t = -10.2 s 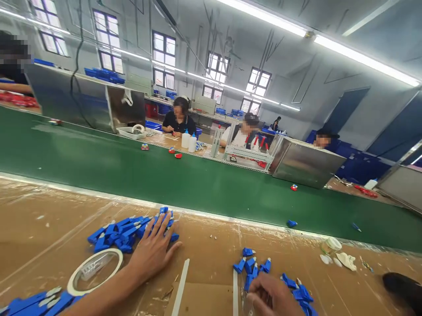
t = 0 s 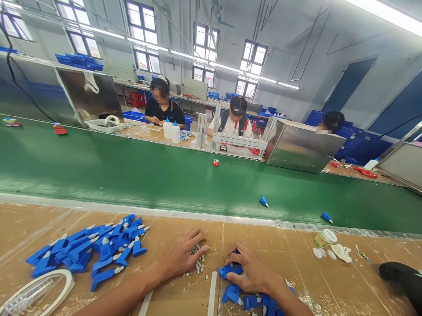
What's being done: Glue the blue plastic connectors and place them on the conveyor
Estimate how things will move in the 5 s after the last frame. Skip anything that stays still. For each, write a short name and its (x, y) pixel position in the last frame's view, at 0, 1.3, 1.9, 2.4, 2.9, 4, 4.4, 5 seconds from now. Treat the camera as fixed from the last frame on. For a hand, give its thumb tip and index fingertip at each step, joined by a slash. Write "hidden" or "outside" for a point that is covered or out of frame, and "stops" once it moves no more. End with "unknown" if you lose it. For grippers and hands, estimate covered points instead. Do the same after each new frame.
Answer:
blue plastic connector: (264, 202) (264, 202) (264, 202) (264, 202) (233, 193) hidden hidden outside
bunch of small grey plastic pieces: (196, 257) (196, 265) (188, 257) (199, 256) (187, 255) stops
left hand: (206, 246)/(206, 244) (193, 267)/(210, 252) (186, 242)/(199, 224) (199, 270)/(211, 242) (182, 226)/(193, 215) outside outside outside
right hand: (229, 279)/(224, 269) (232, 258)/(227, 257) (198, 261)/(203, 237) (241, 202)/(242, 197) (236, 197)/(238, 194) outside outside outside

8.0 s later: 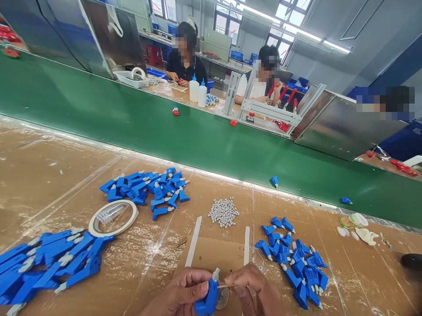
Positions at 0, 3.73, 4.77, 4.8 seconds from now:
blue plastic connector: (209, 297) (205, 297) (208, 305) (208, 305)
left hand: (211, 284)/(220, 290) (208, 277)/(199, 292) (209, 290)/(200, 308) (209, 290)/(200, 308)
right hand: (241, 289)/(232, 288) (215, 295)/(212, 301) (218, 307)/(212, 306) (219, 308)/(212, 305)

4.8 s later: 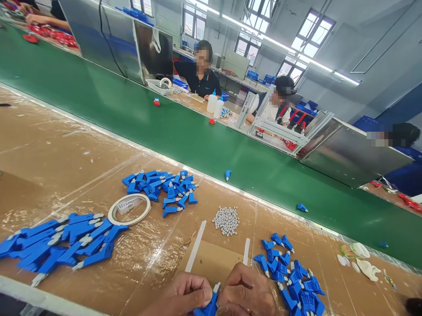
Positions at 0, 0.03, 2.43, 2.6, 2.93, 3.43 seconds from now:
blue plastic connector: (209, 305) (209, 305) hidden hidden hidden (200, 260)
blue plastic connector: (228, 176) (228, 176) (235, 187) (251, 231) (252, 235) (255, 239)
right hand: (219, 308)/(211, 309) (220, 309)/(211, 308) (232, 192)/(231, 190) (251, 232)/(247, 229) (244, 247)/(237, 245) (233, 251)/(227, 252)

